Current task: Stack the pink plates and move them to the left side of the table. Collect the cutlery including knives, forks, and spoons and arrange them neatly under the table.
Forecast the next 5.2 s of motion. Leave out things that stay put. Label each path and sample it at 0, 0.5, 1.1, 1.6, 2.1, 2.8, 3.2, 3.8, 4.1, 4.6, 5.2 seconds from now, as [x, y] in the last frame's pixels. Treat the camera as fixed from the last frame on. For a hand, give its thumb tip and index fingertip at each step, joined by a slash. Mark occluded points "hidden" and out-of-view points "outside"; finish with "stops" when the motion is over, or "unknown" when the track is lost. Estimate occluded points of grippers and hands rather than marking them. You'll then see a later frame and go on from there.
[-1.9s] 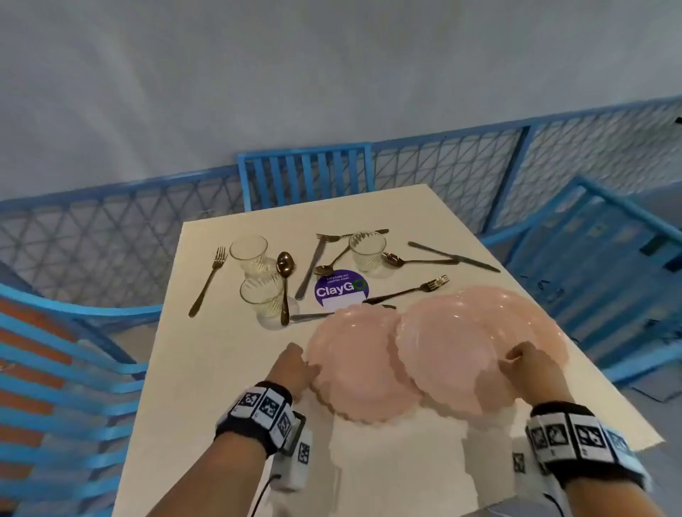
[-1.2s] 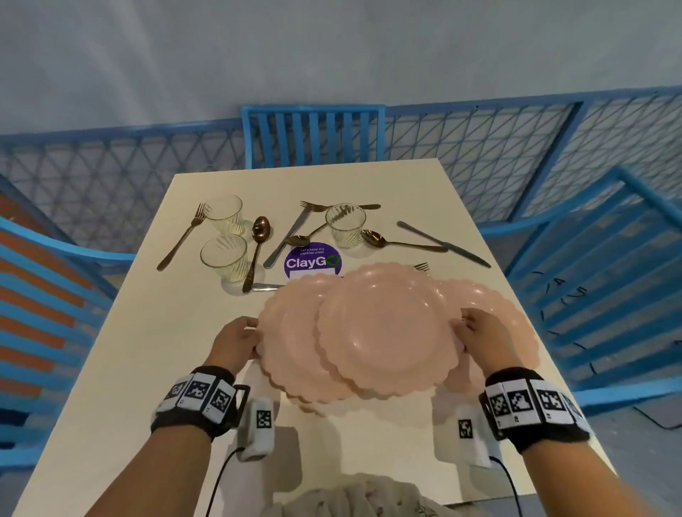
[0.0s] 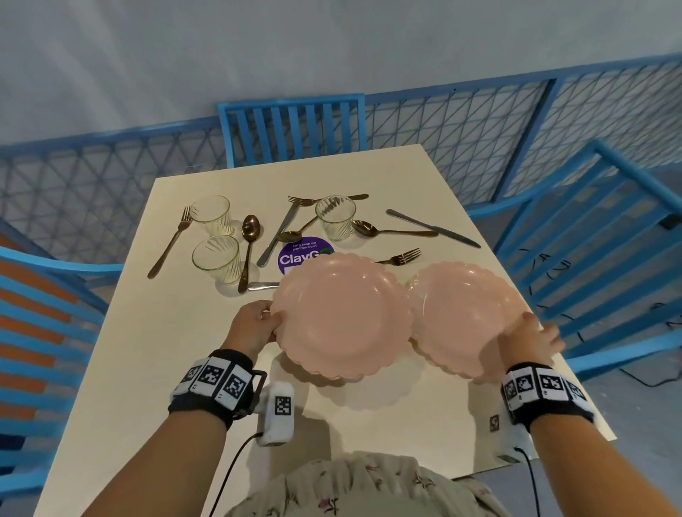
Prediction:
pink scalloped plate: [342, 316] [316, 325] hidden hidden hidden hidden hidden hidden hidden hidden hidden
pink scalloped plate: [468, 319] [453, 267] [251, 351] [171, 418] [172, 419] [141, 418] stops
silver table knife: [263, 286] [263, 286] [263, 286] [263, 286] [263, 286] [263, 286] [271, 248] [253, 243] [252, 245] [258, 246] [233, 207]
silver table knife: [278, 233] [278, 233] [278, 233] [278, 233] [278, 233] [278, 233] [278, 233] [280, 243] [282, 246] [277, 198] [293, 233]
left hand: [281, 314]/[284, 310] [251, 327]/[261, 324] [159, 369]/[178, 379] [64, 457]/[69, 459] [68, 444]/[52, 438] [272, 282]/[280, 271] [281, 278]/[287, 273] [291, 272]/[292, 271] [284, 278]/[290, 276] [270, 285]/[276, 284] [273, 251]/[278, 259]
right hand: [502, 341]/[526, 319] [496, 297]/[507, 287] [308, 313]/[297, 299] [217, 380]/[209, 364] [213, 381]/[211, 359] [298, 254]/[294, 255] [276, 217]/[277, 218] [282, 233]/[287, 229] [278, 231]/[286, 227] [271, 192]/[283, 189] [286, 225]/[305, 238]

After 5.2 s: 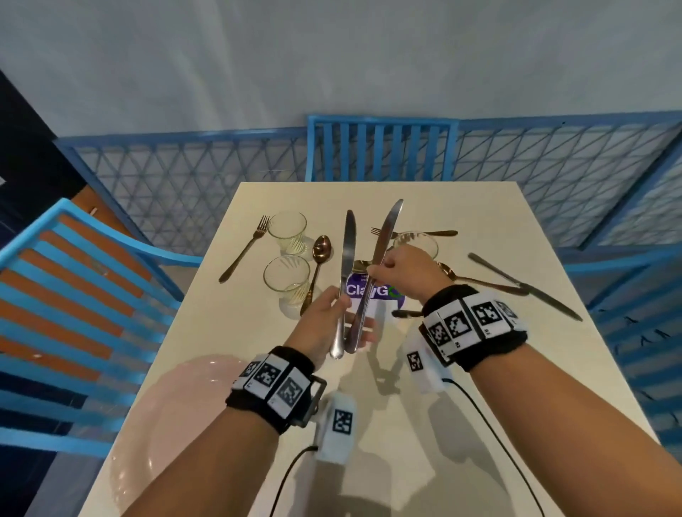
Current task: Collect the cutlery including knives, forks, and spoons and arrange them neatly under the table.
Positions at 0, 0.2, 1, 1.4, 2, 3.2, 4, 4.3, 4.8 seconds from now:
silver table knife: [344, 282] [384, 296] [419, 234] [416, 235] [418, 248] [313, 366] [292, 451] [296, 457] [292, 462]
silver table knife: [373, 276] [390, 295] [423, 240] [421, 242] [421, 256] [325, 365] [311, 445] [313, 450] [309, 456]
silver table knife: [525, 286] [525, 286] [496, 267] [493, 268] [500, 247] [333, 366] [318, 446] [317, 457] [316, 459]
left hand: [349, 293]/[355, 304] [376, 293]/[391, 304] [415, 250]/[420, 263] [414, 251]/[419, 263] [413, 265]/[421, 276] [333, 372]/[340, 380] [304, 450]/[306, 446] [303, 454]/[301, 465] [309, 463]/[298, 450]
right hand: [367, 266]/[386, 284] [385, 281]/[403, 304] [494, 267]/[494, 265] [491, 265]/[493, 261] [500, 243]/[494, 243] [321, 382]/[320, 373] [319, 459]/[316, 459] [316, 463]/[318, 467] [319, 466]/[322, 472]

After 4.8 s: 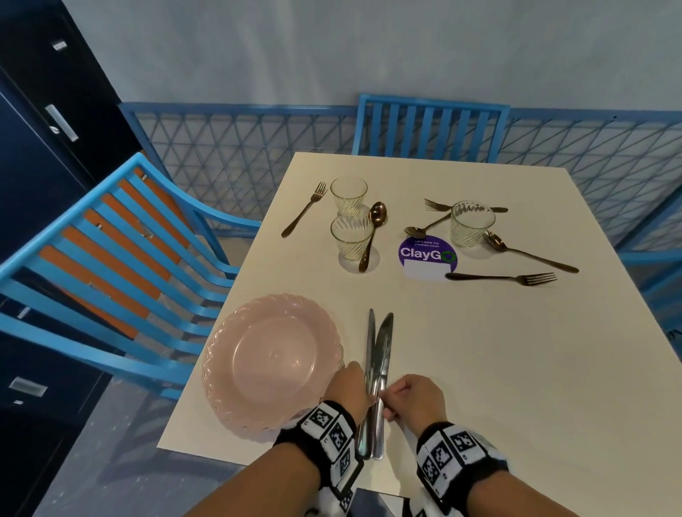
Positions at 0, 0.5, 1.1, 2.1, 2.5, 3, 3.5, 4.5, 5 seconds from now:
silver table knife: [368, 378] [372, 385] hidden hidden hidden [342, 384] stops
silver table knife: [374, 384] [405, 358] stops
silver table knife: [382, 386] [399, 357] stops
gold spoon: [372, 235] [372, 235] [372, 235] [387, 231] [386, 205] [394, 224] [431, 233] [409, 250] [405, 333]
gold spoon: [432, 225] [432, 225] [432, 225] [422, 221] [418, 196] [421, 222] [436, 228] [413, 244] [407, 333]
gold spoon: [529, 254] [529, 254] [529, 254] [529, 254] [529, 254] [529, 254] [526, 254] [534, 230] [435, 349]
left hand: [374, 389]/[362, 379] [378, 358]/[366, 354] [388, 255]/[384, 245] [383, 237]/[379, 233] [385, 214]/[384, 214] [392, 230]/[399, 228] [431, 234]/[443, 245] [408, 253]/[420, 260] [404, 338]/[414, 345]
right hand: [382, 393]/[385, 398] [399, 356]/[400, 359] [430, 227]/[427, 215] [415, 222]/[410, 220] [418, 184]/[419, 186] [423, 212]/[422, 214] [508, 241]/[501, 246] [545, 224]/[544, 221] [434, 341]/[437, 339]

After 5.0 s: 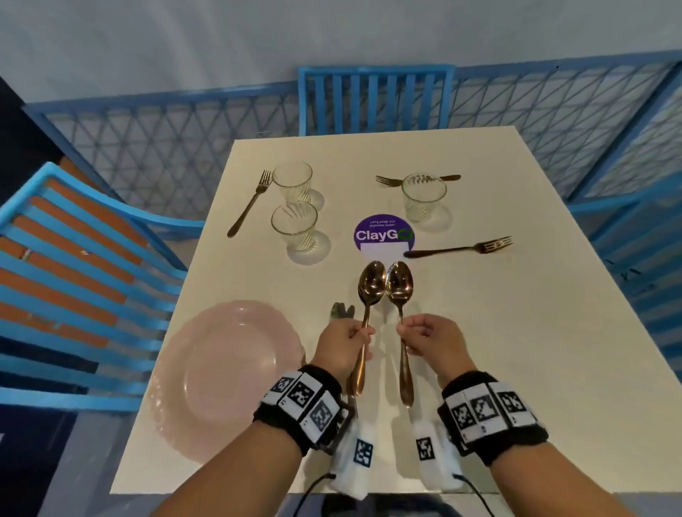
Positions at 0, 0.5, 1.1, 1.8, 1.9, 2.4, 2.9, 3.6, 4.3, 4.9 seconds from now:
gold spoon: [363, 325] [378, 375] [382, 379] [377, 369] stops
gold spoon: [365, 325] [382, 375] [386, 379] [382, 368] stops
gold spoon: [403, 330] [395, 373] stops
gold fork: [458, 249] [458, 249] [458, 249] [458, 249] [458, 249] [459, 244] [461, 239] [465, 241] [416, 203] [368, 245]
gold fork: [419, 180] [419, 180] [419, 180] [419, 180] [419, 180] [419, 180] [422, 176] [394, 142] [394, 210] [359, 244]
left hand: [364, 329]/[373, 336] [383, 380]/[381, 375] [388, 384]/[382, 383] [379, 301]/[364, 309] [378, 267]/[368, 269] [390, 156]/[390, 152] [408, 179]/[412, 175] [381, 142]/[381, 142] [383, 195]/[384, 198] [355, 215]/[361, 207]
right hand: [395, 328]/[398, 325] [386, 368]/[390, 367] [388, 372]/[391, 377] [435, 291]/[440, 285] [443, 273]/[446, 266] [437, 245]/[434, 245] [444, 247]/[446, 239] [464, 244]/[464, 250] [412, 209]/[404, 213] [358, 253]/[355, 249]

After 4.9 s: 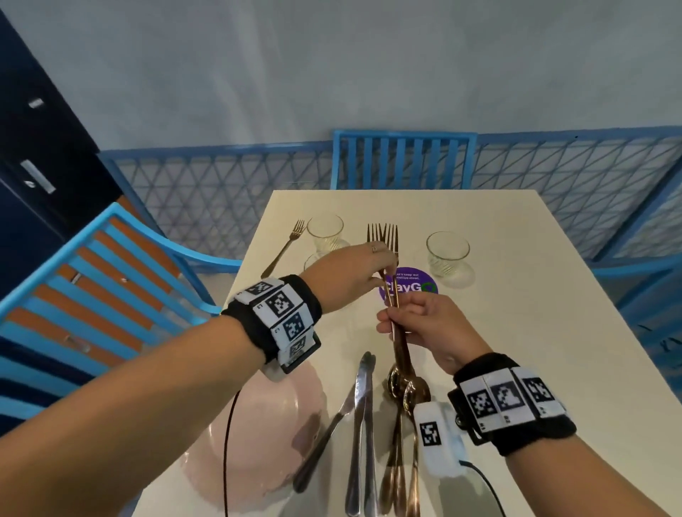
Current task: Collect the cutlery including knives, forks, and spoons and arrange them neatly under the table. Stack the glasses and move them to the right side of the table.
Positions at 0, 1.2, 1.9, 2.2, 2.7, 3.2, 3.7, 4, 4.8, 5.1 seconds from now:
gold fork: [399, 304] [394, 301] [425, 318] [455, 379] [457, 453] [456, 451] [454, 449] [470, 446] stops
gold fork: [389, 302] [389, 302] [418, 318] [447, 379] [447, 452] [448, 450] stops
gold fork: [283, 248] [291, 258] [308, 259] [413, 382] [436, 451] [433, 451] [423, 447] [434, 449] stops
left hand: [386, 274]/[392, 266] [277, 261]/[274, 259] [304, 278]/[302, 270] [422, 406]/[416, 396] [454, 472]/[447, 461] [454, 465]/[449, 475] [453, 467]/[441, 469] [395, 341]/[392, 334] [349, 284]/[313, 273] [349, 282]/[328, 266]
right hand: [388, 309]/[385, 305] [372, 287]/[369, 285] [408, 315]/[405, 310] [445, 388]/[445, 386] [455, 463]/[464, 470] [458, 451]/[466, 466] [462, 445]/[477, 463] [461, 374]/[474, 388] [431, 277]/[458, 255] [427, 271]/[445, 249]

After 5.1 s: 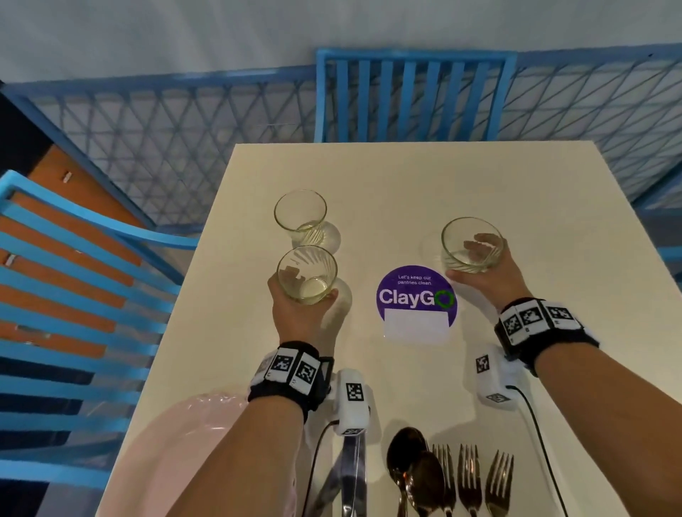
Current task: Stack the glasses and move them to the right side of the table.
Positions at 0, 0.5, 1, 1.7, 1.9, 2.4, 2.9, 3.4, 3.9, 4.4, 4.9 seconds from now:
clear ribbed glass: [307, 276] [356, 232] [328, 289] [239, 268] [227, 265] [225, 274] [234, 307] [305, 391] outside outside outside
clear ribbed glass: [471, 246] [410, 278] [335, 303] [240, 280] [229, 275] [225, 283] [233, 319] [305, 409] outside outside outside
clear ribbed glass: [302, 217] [302, 217] [302, 217] [302, 217] [303, 218] [304, 217] [269, 204] [292, 397] outside outside outside
left hand: [334, 297]/[305, 275] [398, 277]/[348, 217] [375, 336]/[319, 259] [280, 300]/[237, 254] [266, 293]/[228, 250] [258, 303]/[226, 261] [271, 339]/[235, 287] [354, 440]/[316, 353] outside/[477, 475] outside/[604, 496] outside/[570, 466]
right hand: [444, 277]/[470, 243] [392, 320]/[407, 266] [319, 352]/[339, 277] [321, 236]/[339, 193] [306, 249]/[323, 206] [300, 250]/[311, 209] [271, 255]/[264, 180] [280, 457]/[296, 338] outside/[493, 450] outside/[620, 498] outside/[636, 469]

